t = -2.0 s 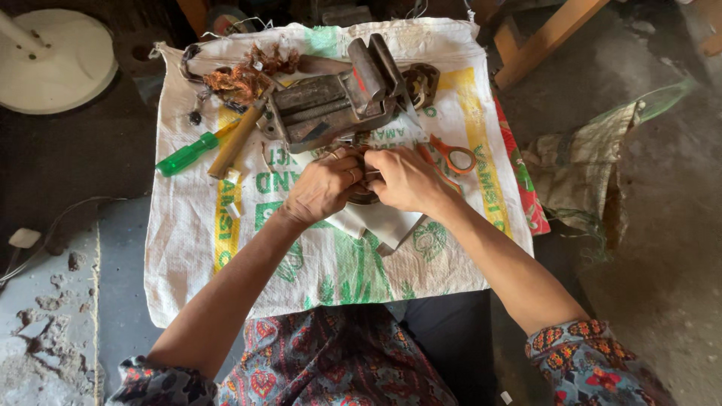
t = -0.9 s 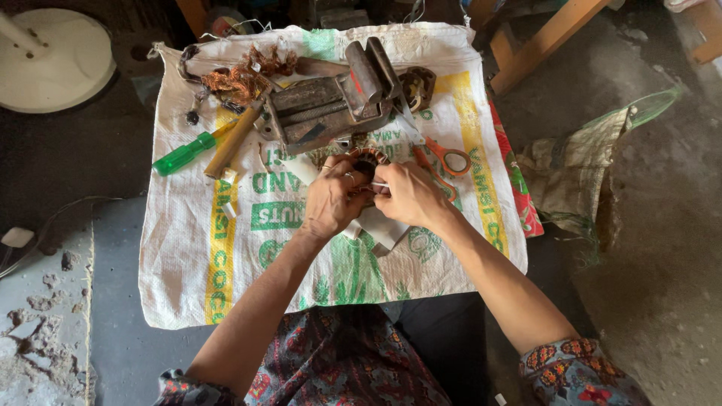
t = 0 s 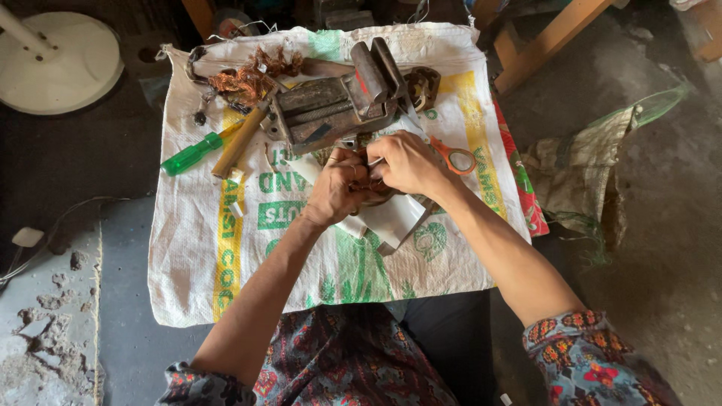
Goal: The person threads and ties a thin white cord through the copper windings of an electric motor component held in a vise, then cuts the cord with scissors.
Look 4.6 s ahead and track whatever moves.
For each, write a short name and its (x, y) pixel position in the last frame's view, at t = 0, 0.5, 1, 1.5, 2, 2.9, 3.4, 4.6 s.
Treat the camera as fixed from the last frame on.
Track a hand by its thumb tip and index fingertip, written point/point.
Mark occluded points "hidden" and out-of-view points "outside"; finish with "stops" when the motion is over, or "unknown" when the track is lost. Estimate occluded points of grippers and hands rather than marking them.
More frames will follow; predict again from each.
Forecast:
white paper sheet: (394, 220) (394, 220) (394, 220) (396, 216) (411, 201) (451, 193) stops
left hand: (380, 201)/(371, 183) (378, 192)/(371, 177) (382, 188)/(368, 182) (386, 175)/(373, 172) (379, 181)/(370, 176) (371, 184)/(363, 181) (374, 188)/(364, 181) (375, 189)/(368, 185)
right hand: (380, 169)/(376, 162) (370, 122)/(370, 126) (412, 101)/(415, 88) (402, 205)/(414, 196) (424, 179)/(423, 170) (378, 195)/(382, 174) (376, 191)/(380, 178) (392, 182)/(386, 172)

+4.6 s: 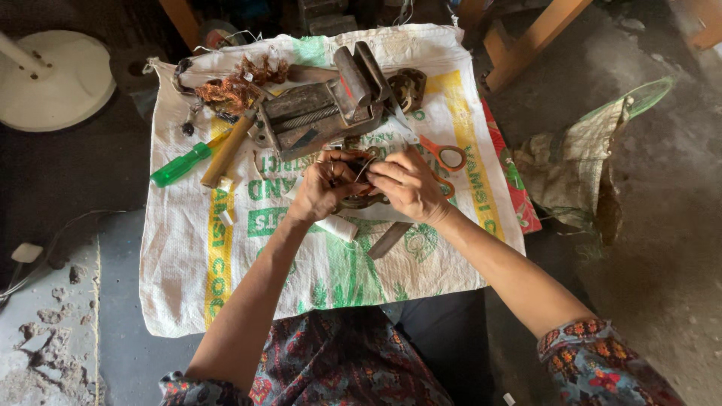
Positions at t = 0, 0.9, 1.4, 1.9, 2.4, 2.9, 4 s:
thin white cord: (364, 169) (367, 169) (367, 169) (369, 169) (371, 170) (370, 171) (355, 221)
right hand: (379, 185)/(372, 176) (374, 192)/(375, 186) (378, 188)/(378, 188) (348, 246)/(344, 221) (351, 269)/(359, 222) (393, 168)/(388, 148) (356, 286)/(357, 278)

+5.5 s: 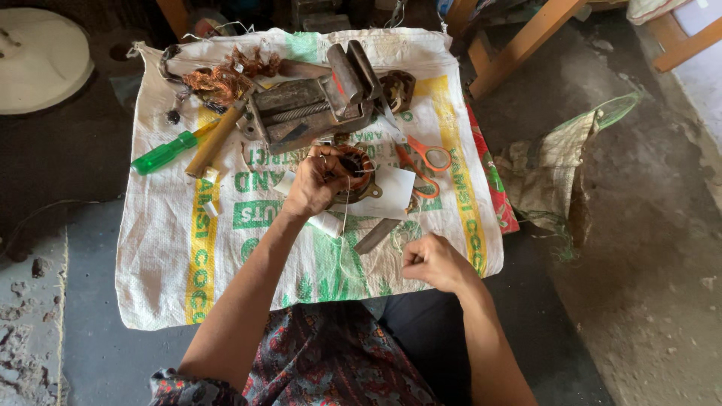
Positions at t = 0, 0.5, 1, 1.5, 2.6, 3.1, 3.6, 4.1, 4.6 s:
right hand: (403, 273)/(411, 271) (423, 204)/(431, 203) (416, 215)/(424, 215) (385, 230)/(387, 233) (385, 224)/(397, 228) (382, 217)/(395, 221) (384, 207)/(399, 207) (383, 200)/(395, 203) (371, 208)/(378, 212)

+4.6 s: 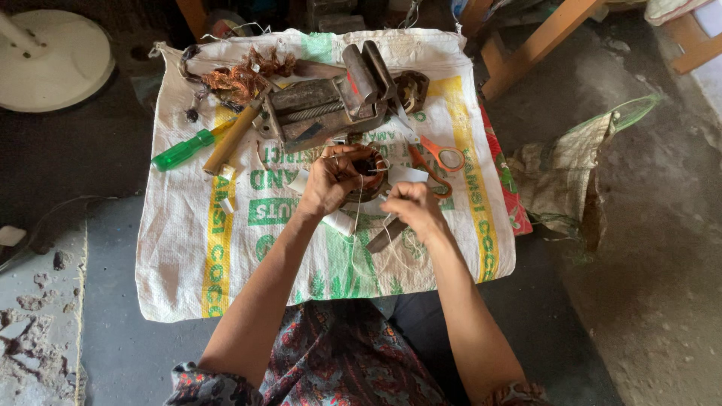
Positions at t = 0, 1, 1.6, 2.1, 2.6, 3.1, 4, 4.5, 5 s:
thin white cord: (355, 230) (358, 220) (357, 224) (358, 223) (359, 219) (362, 217) (370, 211) (383, 176) (378, 195)
right hand: (383, 204)/(391, 207) (385, 184)/(379, 165) (374, 175)/(360, 174) (372, 174)/(359, 168) (384, 162)/(377, 156) (362, 151)/(367, 145) (399, 175)/(404, 169) (355, 220)/(374, 191) (389, 197)/(390, 189)

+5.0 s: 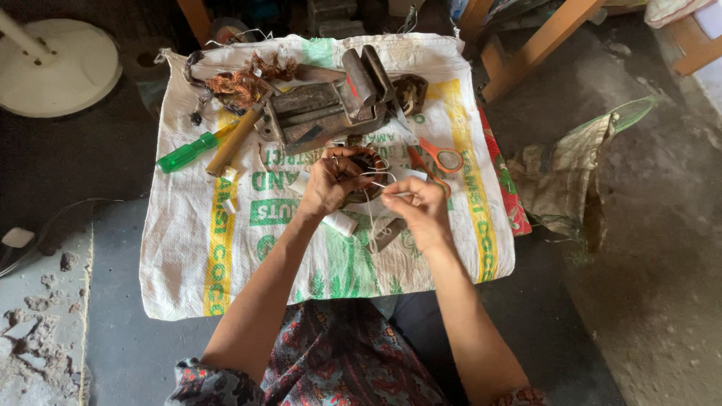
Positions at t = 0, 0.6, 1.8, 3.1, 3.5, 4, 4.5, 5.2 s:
thin white cord: (375, 196) (454, 152) (376, 178) (373, 180) (370, 176) (371, 186) (369, 182) (370, 179)
left hand: (368, 184)/(361, 179) (369, 187)/(362, 182) (369, 186)/(363, 178) (368, 187)/(364, 180) (368, 188)/(364, 178) (368, 190)/(362, 182) (368, 199)/(361, 183) (366, 201)/(361, 181)
right hand: (385, 198)/(386, 190) (556, 136)/(562, 127) (390, 177)/(394, 174) (381, 182)/(385, 177) (378, 173)/(383, 169) (377, 187)/(381, 183) (378, 181)/(382, 184) (378, 174)/(380, 173)

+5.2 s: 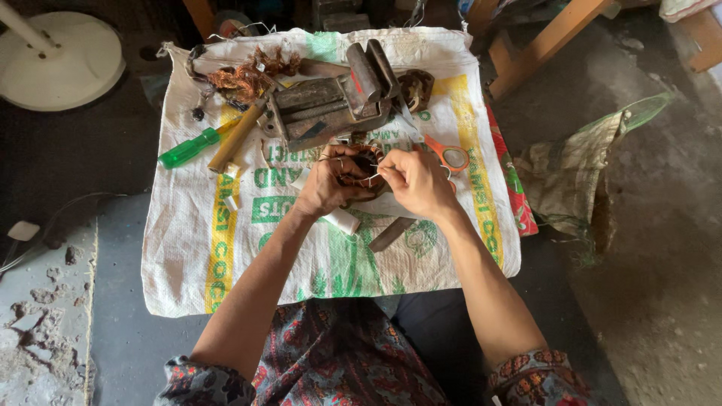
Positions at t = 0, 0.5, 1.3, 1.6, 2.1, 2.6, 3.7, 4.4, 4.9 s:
thin white cord: (372, 176) (369, 176) (372, 188) (376, 187) (370, 167) (376, 177) (380, 181) (384, 176) (379, 154)
left hand: (368, 198)/(364, 177) (367, 193)/(361, 176) (367, 194)/(363, 177) (367, 195)/(362, 181) (370, 196)/(365, 181) (371, 194)/(367, 179) (376, 194)/(368, 172) (379, 190)/(369, 179) (378, 182)/(371, 177)
right hand: (381, 170)/(383, 170) (377, 171)/(379, 167) (383, 199)/(385, 201) (378, 192)/(387, 193) (381, 147)/(388, 150) (373, 175)/(389, 177) (384, 133)/(394, 155) (386, 136)/(394, 157) (378, 121)/(387, 128)

